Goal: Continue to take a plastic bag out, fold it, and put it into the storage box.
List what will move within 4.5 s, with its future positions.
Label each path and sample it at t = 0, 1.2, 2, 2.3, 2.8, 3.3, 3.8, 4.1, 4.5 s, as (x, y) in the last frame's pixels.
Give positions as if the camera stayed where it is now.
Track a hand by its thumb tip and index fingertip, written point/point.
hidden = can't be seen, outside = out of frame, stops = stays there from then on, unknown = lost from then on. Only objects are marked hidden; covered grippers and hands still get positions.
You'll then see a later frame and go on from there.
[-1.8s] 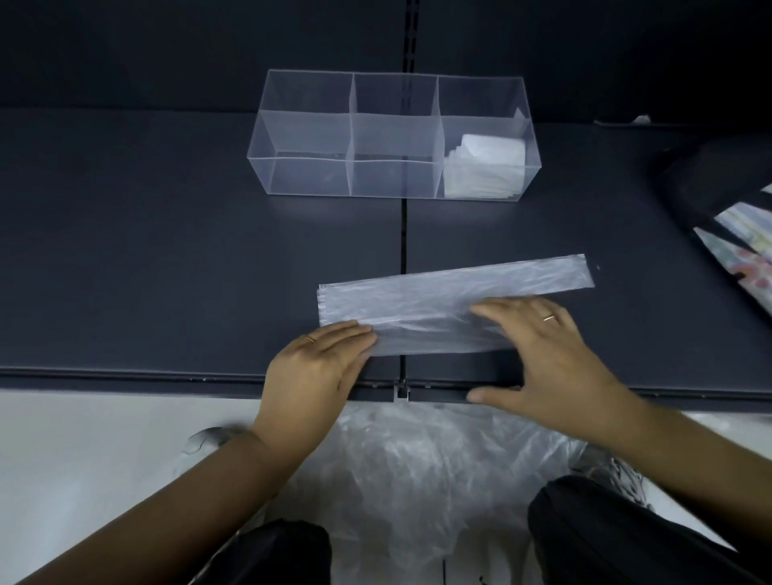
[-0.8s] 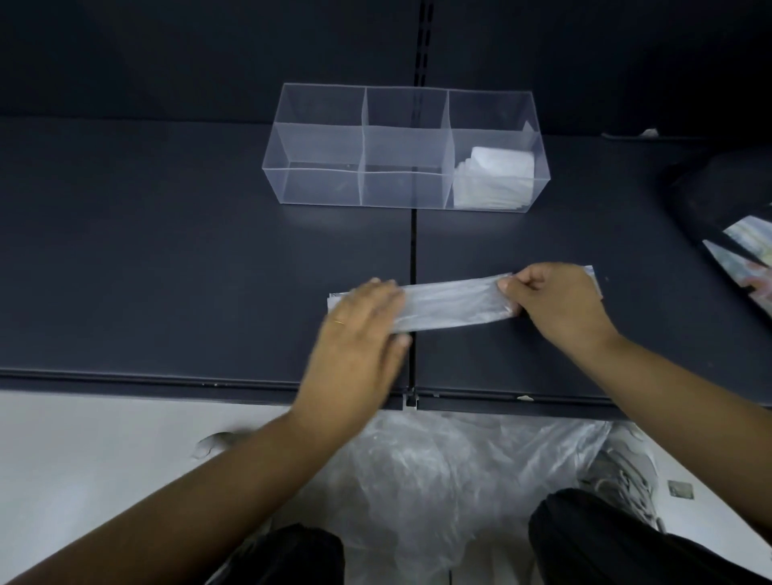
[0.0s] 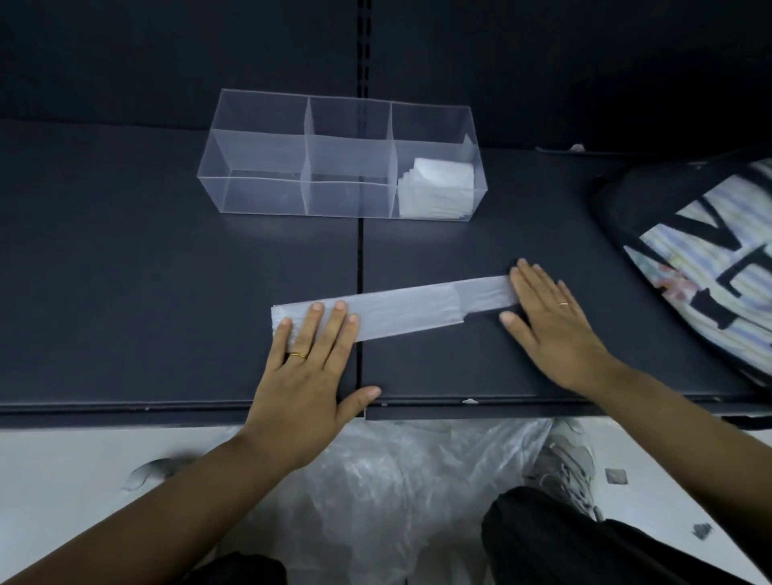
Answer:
translucent plastic bag: (404, 310) (392, 340) (386, 351) (396, 360) (386, 337) (384, 325) (385, 328) (383, 324) (382, 321)
left hand: (374, 385)/(347, 325) (458, 349)/(471, 342) (349, 289)/(349, 290) (385, 335)/(385, 305) (406, 377)/(404, 362) (356, 311)/(367, 310) (384, 345)/(377, 298) (392, 348)/(369, 284) (394, 346)/(350, 276)
right hand: (503, 310)/(514, 266) (513, 305)/(482, 288) (427, 369)/(431, 370) (429, 371)/(433, 367) (445, 367)/(434, 319) (396, 327)/(408, 335) (393, 316)/(399, 323) (398, 334)/(415, 314) (393, 327)/(407, 327)

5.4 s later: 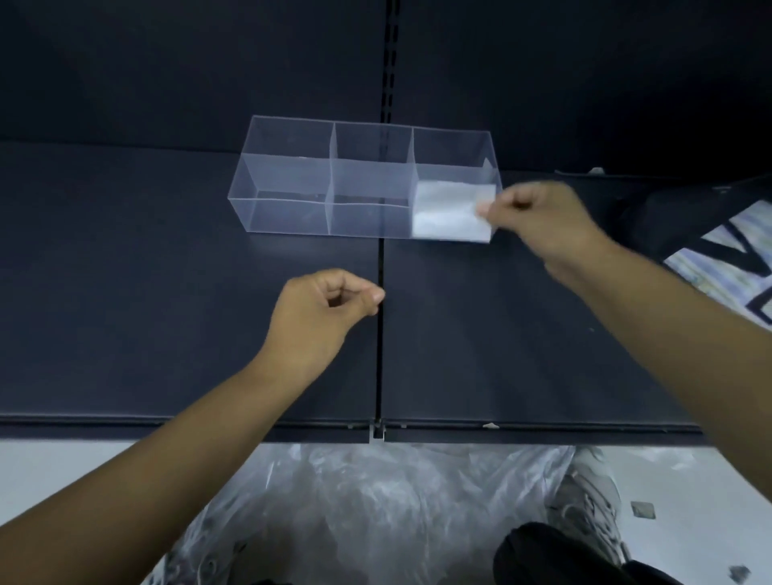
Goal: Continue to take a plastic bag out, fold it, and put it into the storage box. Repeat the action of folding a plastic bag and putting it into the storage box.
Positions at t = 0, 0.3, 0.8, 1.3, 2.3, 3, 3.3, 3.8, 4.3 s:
translucent plastic bag: (452, 211) (463, 195) (444, 203) (464, 200) stops
translucent plastic bag: hidden hidden hidden hidden (393, 367) (418, 372) (411, 369) (445, 368) (412, 372)
left hand: (380, 290)/(381, 298) (366, 349)/(369, 356) (380, 369)/(376, 345) (385, 402)/(372, 344) (366, 335)/(363, 340) (368, 316)/(378, 326) (388, 337)/(386, 334) (348, 307)/(343, 334) (420, 296)/(413, 302)
right hand: (474, 208)/(485, 213) (481, 197)/(492, 195) (433, 195)/(438, 219) (438, 505)/(428, 483) (480, 286)/(462, 270) (464, 330)/(468, 337) (464, 331)/(466, 337) (497, 288)/(504, 305) (434, 266)/(431, 277)

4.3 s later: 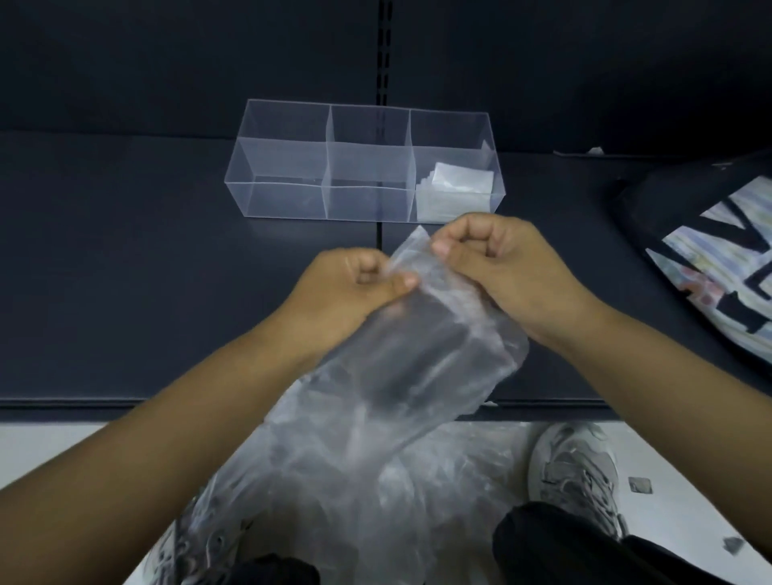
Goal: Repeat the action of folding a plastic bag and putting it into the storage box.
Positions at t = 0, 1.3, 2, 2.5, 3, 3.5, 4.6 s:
translucent plastic bag: (410, 350) (326, 324) (339, 294) (338, 296) (366, 285) (363, 303) (398, 334)
left hand: (417, 274)/(410, 282) (269, 251)/(269, 274) (238, 270)/(257, 300) (300, 356)/(312, 368) (283, 340)/(290, 355) (255, 336)/(242, 337) (339, 311)/(314, 252)
right hand: (430, 244)/(428, 255) (445, 336)/(461, 346) (407, 347)/(417, 343) (339, 384)/(341, 396) (540, 314)/(537, 320) (491, 318)/(492, 287) (443, 281)/(470, 238)

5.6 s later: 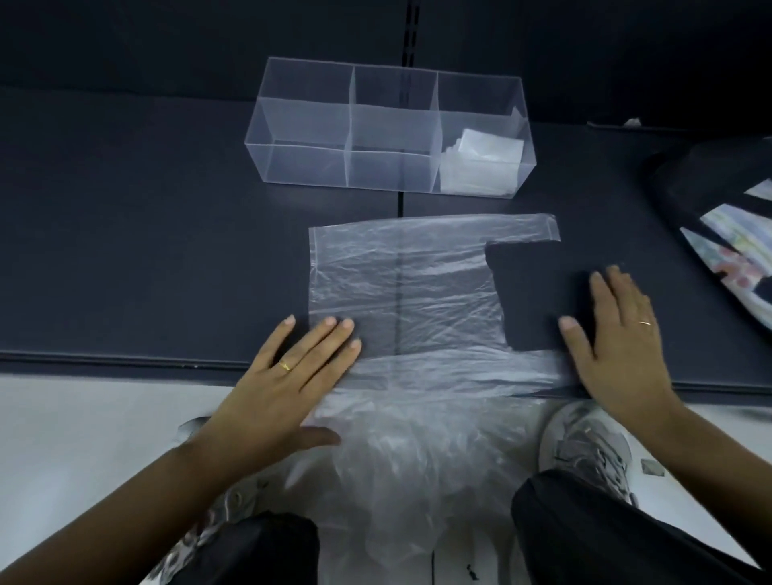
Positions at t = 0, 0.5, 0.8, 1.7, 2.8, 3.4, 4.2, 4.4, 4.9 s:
translucent plastic bag: (410, 304) (402, 306) (390, 304) (411, 283) (413, 289) (417, 287) (411, 275) (409, 274) (411, 269)
left hand: (346, 422)/(350, 337) (350, 378)/(354, 381) (300, 341)/(313, 331) (340, 263)/(345, 238) (383, 346)/(364, 276) (395, 341)/(389, 304) (381, 317)/(387, 304) (341, 297)/(348, 295) (386, 297)/(381, 262)
right hand: (564, 314)/(594, 274) (462, 373)/(455, 371) (568, 378)/(553, 389) (531, 251)/(543, 264) (471, 329)/(474, 297) (485, 321)/(487, 315) (428, 338)/(418, 288) (459, 277)/(460, 280) (459, 253)/(465, 265)

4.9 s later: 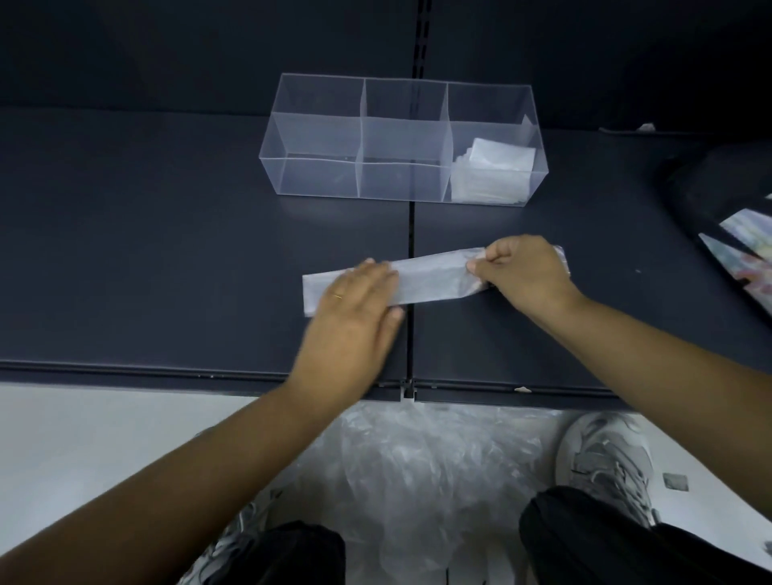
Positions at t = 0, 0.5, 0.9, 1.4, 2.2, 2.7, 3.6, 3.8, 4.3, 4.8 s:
translucent plastic bag: (422, 279) (434, 280) (456, 312) (447, 312) (424, 310) (422, 312) (422, 308) (422, 310) (429, 308) (423, 305)
left hand: (398, 307)/(392, 272) (421, 346)/(398, 286) (457, 373)/(440, 290) (482, 320)/(499, 339) (392, 313)/(399, 318) (469, 385)/(473, 382) (439, 329)/(443, 338) (408, 299)/(415, 329) (425, 316)/(415, 268) (435, 329)/(389, 262)
right hand: (470, 262)/(477, 274) (536, 261)/(541, 261) (564, 347)/(562, 338) (550, 299)/(484, 293) (463, 332)/(467, 335) (459, 332)/(466, 335) (468, 365)/(433, 318) (445, 318)/(452, 319) (440, 296)/(440, 304) (452, 304)/(450, 304)

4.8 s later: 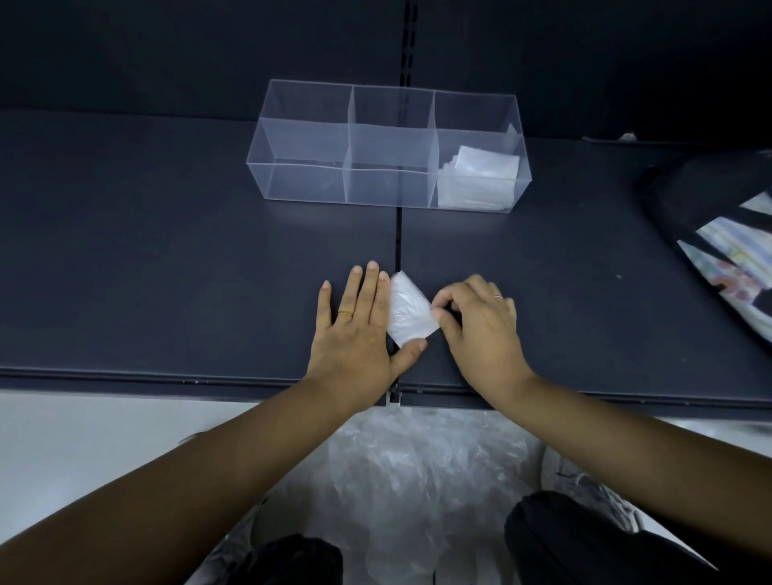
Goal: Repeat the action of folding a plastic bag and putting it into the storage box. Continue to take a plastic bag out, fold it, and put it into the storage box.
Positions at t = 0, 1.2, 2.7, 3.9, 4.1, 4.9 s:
translucent plastic bag: (409, 310) (482, 166) stops
translucent plastic bag: hidden hidden (440, 346) (431, 347) (443, 342) (421, 359)
left hand: (421, 334)/(376, 268) (396, 340)/(394, 316) (379, 297)/(417, 327) (367, 278)/(374, 269) (348, 270)/(343, 289) (406, 270)/(403, 282)
right hand: (439, 309)/(437, 309) (496, 165)/(509, 162) (478, 287)/(468, 307) (482, 298)/(493, 313) (546, 273)/(534, 293) (449, 290)/(439, 279)

